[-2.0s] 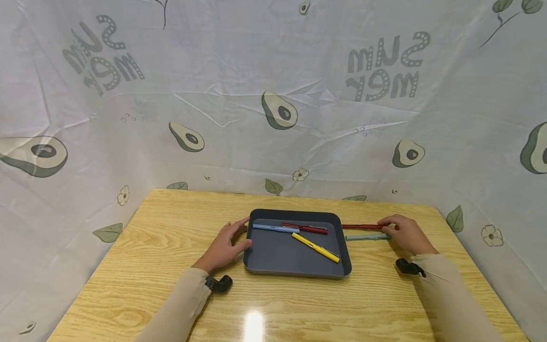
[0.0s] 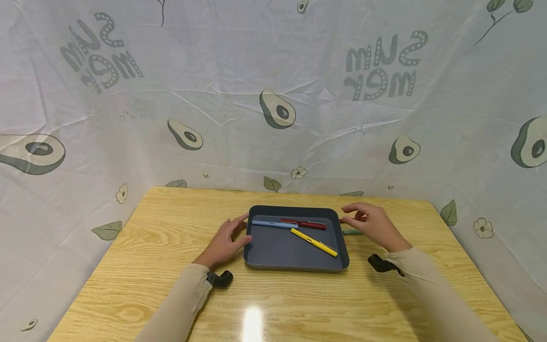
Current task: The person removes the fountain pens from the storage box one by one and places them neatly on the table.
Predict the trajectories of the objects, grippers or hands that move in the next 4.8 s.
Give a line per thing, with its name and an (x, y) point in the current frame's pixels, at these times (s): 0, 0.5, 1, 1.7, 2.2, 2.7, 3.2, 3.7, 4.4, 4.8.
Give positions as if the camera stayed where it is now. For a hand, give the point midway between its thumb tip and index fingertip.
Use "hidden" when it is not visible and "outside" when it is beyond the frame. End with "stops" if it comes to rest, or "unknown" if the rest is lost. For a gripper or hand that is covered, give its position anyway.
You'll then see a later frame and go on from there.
light blue fountain pen: (275, 224) (275, 224) (275, 224) (275, 224) (274, 223) (277, 222) (283, 217) (296, 210) (323, 207) (337, 207)
right hand: (347, 216) (329, 214) (309, 218) (297, 223) (296, 228) (300, 223) (308, 217) (322, 213) (348, 211) (364, 211)

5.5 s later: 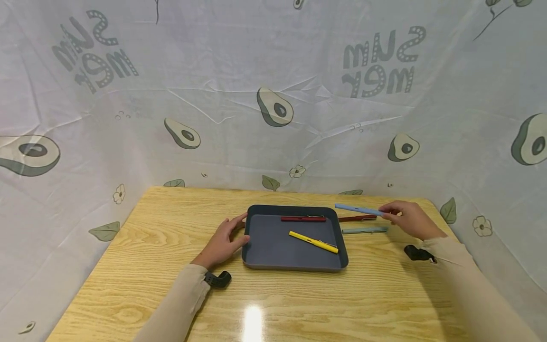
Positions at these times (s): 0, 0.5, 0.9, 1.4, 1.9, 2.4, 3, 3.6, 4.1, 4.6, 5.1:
light blue fountain pen: (359, 210) (362, 219) (361, 224) (361, 226) (365, 229) stops
left hand: (254, 225) (254, 225) (254, 226) (253, 226) (254, 226) (253, 219) (253, 219) (253, 226) (253, 226) (256, 237) (255, 238)
right hand: (385, 214) (384, 219) (384, 222) (383, 221) (368, 211) (349, 209) (319, 216) (311, 233) (315, 244) (316, 251) (330, 260)

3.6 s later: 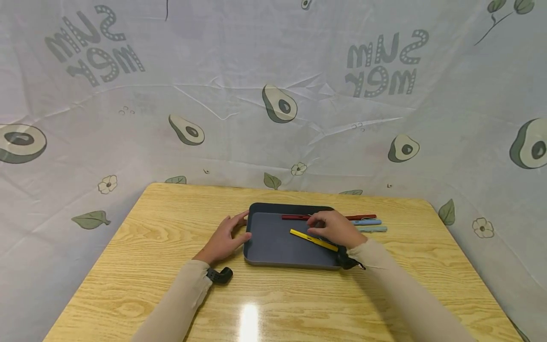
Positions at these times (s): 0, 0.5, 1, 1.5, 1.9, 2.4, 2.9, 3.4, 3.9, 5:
yellow fountain pen: (314, 239) (314, 239) (310, 244) (309, 245) (306, 243) (304, 234) (312, 231) (325, 227) (339, 224) (373, 226)
left hand: (255, 222) (255, 223) (258, 233) stops
right hand: (312, 229) (316, 240) (317, 247) (330, 256) (327, 248) (324, 235) (330, 229) (343, 223) (357, 220) (381, 212)

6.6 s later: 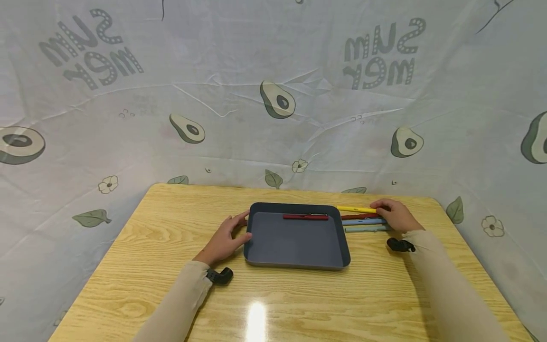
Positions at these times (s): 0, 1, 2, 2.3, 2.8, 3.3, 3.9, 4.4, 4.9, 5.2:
right hand: (378, 207) (379, 201) (343, 209) (331, 210) (324, 211) (319, 214) (319, 221) (319, 227) stops

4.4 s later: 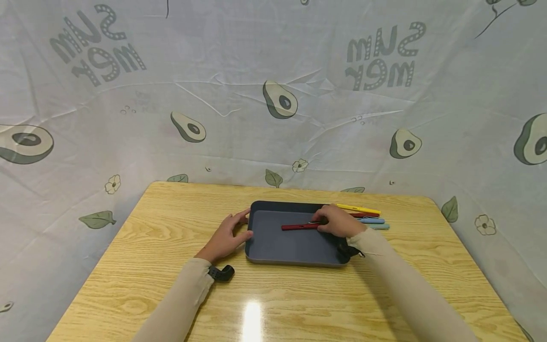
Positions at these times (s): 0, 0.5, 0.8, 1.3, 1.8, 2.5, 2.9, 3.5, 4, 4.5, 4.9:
dark red fountain pen: (303, 226) (304, 226) (303, 223) (303, 217) (305, 215) (312, 212) (317, 210) (332, 205) (342, 204) (350, 202) (354, 205)
right hand: (319, 226) (324, 228) (322, 225) (322, 219) (326, 216) (334, 213) (339, 212) (354, 210) (365, 205) (374, 204) (377, 206)

